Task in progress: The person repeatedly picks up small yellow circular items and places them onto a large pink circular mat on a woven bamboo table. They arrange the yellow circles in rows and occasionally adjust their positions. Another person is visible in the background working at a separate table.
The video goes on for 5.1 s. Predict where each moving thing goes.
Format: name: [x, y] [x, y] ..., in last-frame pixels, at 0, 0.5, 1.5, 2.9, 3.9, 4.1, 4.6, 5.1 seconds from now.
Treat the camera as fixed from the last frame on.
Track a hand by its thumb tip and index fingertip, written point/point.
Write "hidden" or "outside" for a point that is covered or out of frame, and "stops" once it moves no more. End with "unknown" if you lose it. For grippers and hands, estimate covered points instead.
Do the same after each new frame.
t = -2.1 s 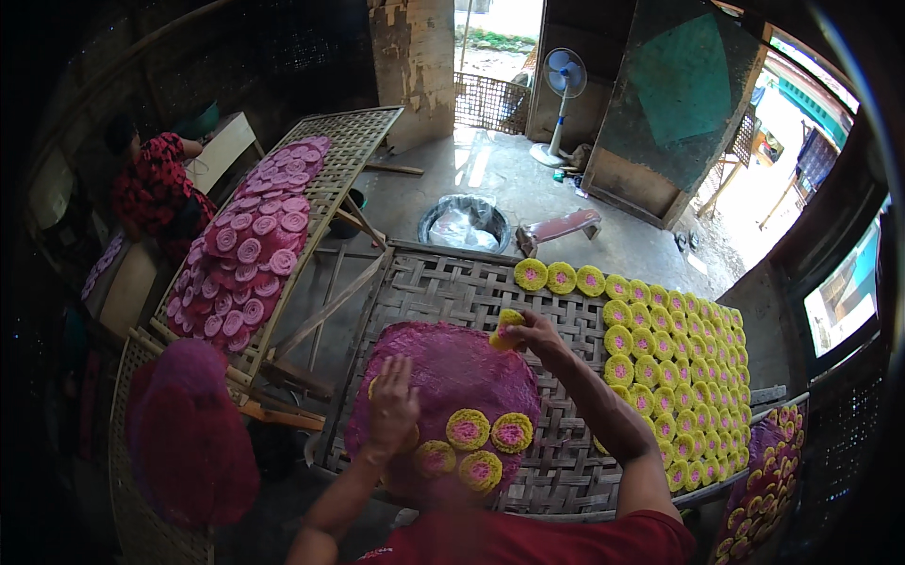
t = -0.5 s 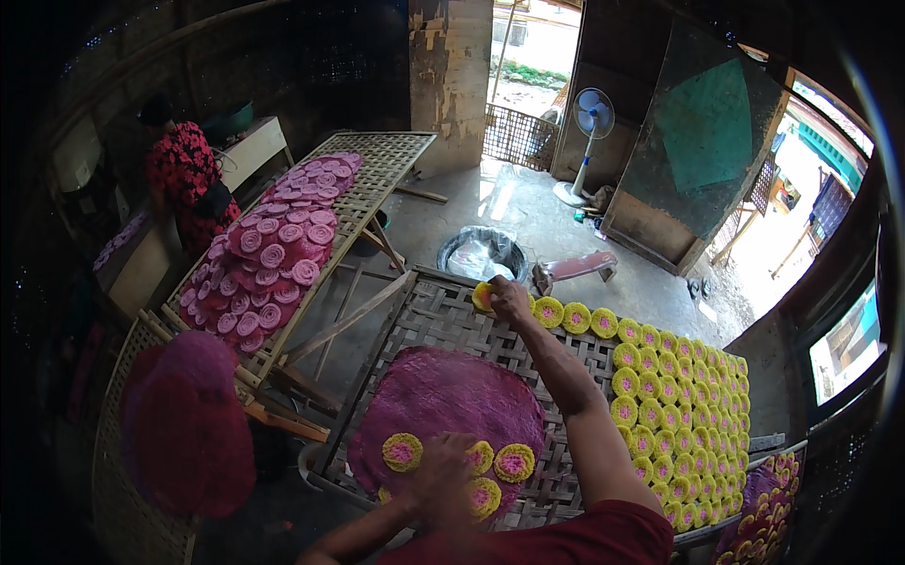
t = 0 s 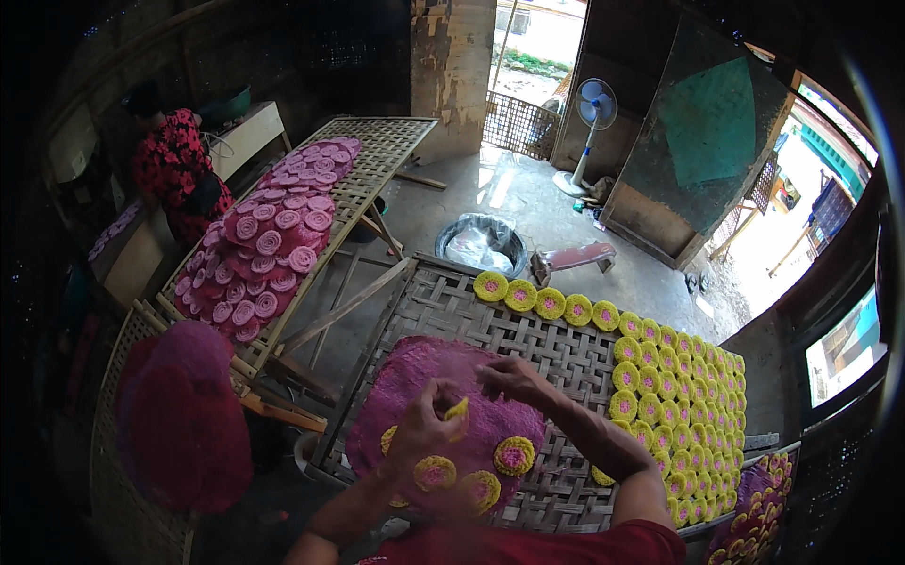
yellow cracker with pink center: [455, 410] [466, 302] [462, 279] stops
yellow cracker with pink center: [392, 439] [407, 444] [455, 415] [433, 267] stops
yellow cracker with pink center: [515, 455] [515, 455] [515, 455] [512, 434] [604, 340] stops
yellow cracker with pink center: [481, 490] [481, 490] [481, 490] [481, 490] [528, 460] [554, 466] [595, 364] [601, 367]
yellow cracker with pink center: [436, 473] [436, 473] [436, 473] [436, 473] [436, 473] [436, 473] [481, 488] [486, 489]
left hand: [467, 415]/[454, 387] [406, 445]/[402, 417] [460, 427]/[458, 390] [512, 460]/[519, 429] [521, 464]/[525, 440] [550, 486]/[563, 463] [469, 491]/[479, 467] [492, 485]/[497, 450]
right hand: [479, 368]/[483, 386] [466, 305]/[468, 299] [445, 371]/[441, 391] [521, 415]/[500, 435] [554, 422]/[549, 442] [557, 441]/[542, 453] [594, 360]/[601, 351] [551, 442]/[549, 448]

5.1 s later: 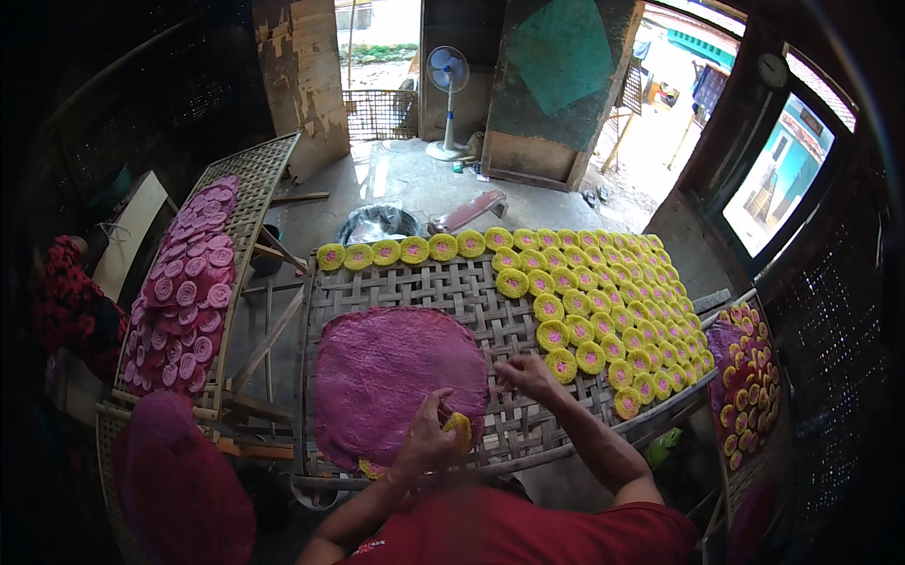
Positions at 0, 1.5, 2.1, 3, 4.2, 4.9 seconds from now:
pink round mesh mat: [399, 387] [396, 387] [288, 413] [244, 462] stops
yellow cracker with pink center: [457, 431] [519, 310] stops
yellow cracker with pink center: hidden hidden [444, 394] [434, 410] [522, 339] [522, 339]
yellow cracker with pink center: hidden hidden hidden [388, 418] [438, 398] [526, 369]
left hand: [461, 426]/[450, 392] [336, 406]/[317, 396] [259, 398]/[263, 396] [354, 438]/[333, 420] [449, 410]/[441, 391] [438, 453]/[435, 433]
right hand: [495, 366]/[499, 374] [495, 388]/[500, 372] [504, 379]/[505, 364] [434, 407]/[434, 392] [495, 381]/[494, 377] [529, 373]/[540, 359]

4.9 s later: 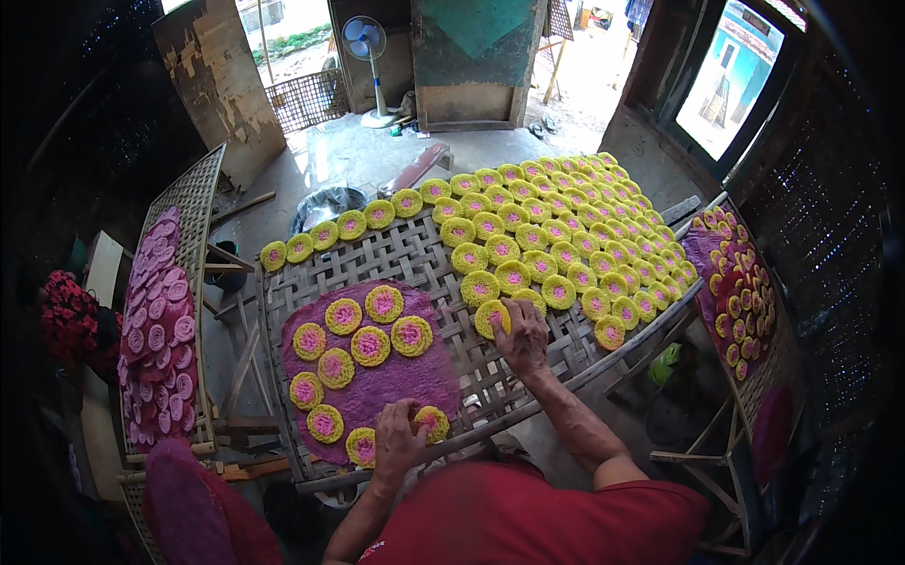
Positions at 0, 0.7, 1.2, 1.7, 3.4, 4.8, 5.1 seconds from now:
yellow cracker with pink center: [430, 424] [554, 324] [572, 319] stops
yellow cracker with pink center: [412, 335] [412, 335] [421, 338] [549, 354] [590, 347] stops
yellow cracker with pink center: [371, 346] [371, 346] [371, 346] [371, 346] [392, 362] [559, 364] [559, 364]
yellow cracker with pink center: [335, 367] [335, 367] [335, 367] [335, 367] [335, 367] [457, 387] [495, 355]
left hand: [425, 426]/[415, 407] [407, 342]/[395, 321] [412, 341]/[407, 318] [429, 326]/[420, 301] [392, 370]/[396, 339] [436, 407]/[432, 379] [322, 392]/[311, 371]
right hand: [496, 322]/[505, 305] [551, 325]/[555, 316] [574, 318]/[589, 305] [547, 353]/[548, 353] [484, 377]/[489, 373] [458, 376]/[457, 384] [502, 358]/[509, 346]

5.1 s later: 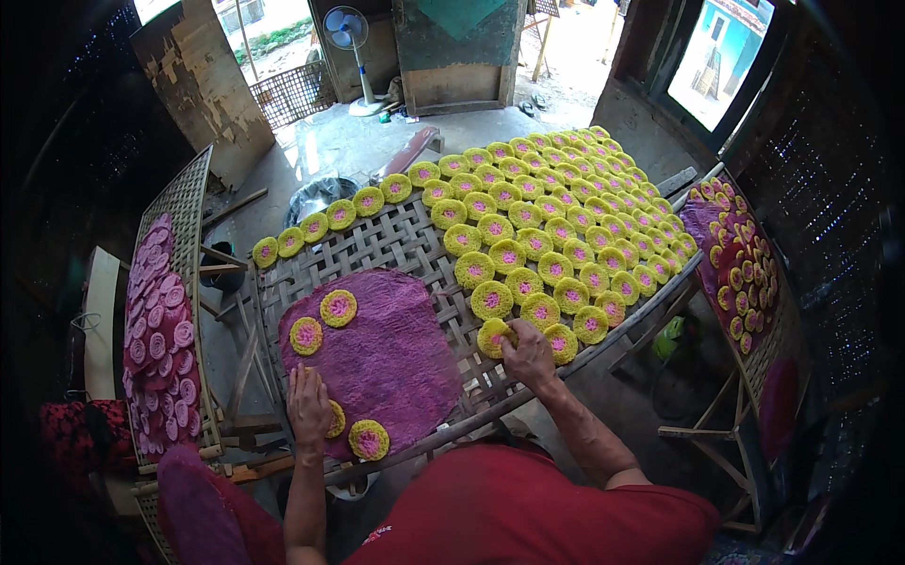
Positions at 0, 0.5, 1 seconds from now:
yellow cracker with pink center: [307, 386] [309, 385] [443, 391]
left hand: [323, 386]/[310, 365] [303, 392]/[292, 369] [427, 418]/[420, 384]
right hand: [501, 340]/[507, 327] [511, 337]/[520, 320] [442, 383]/[436, 386]

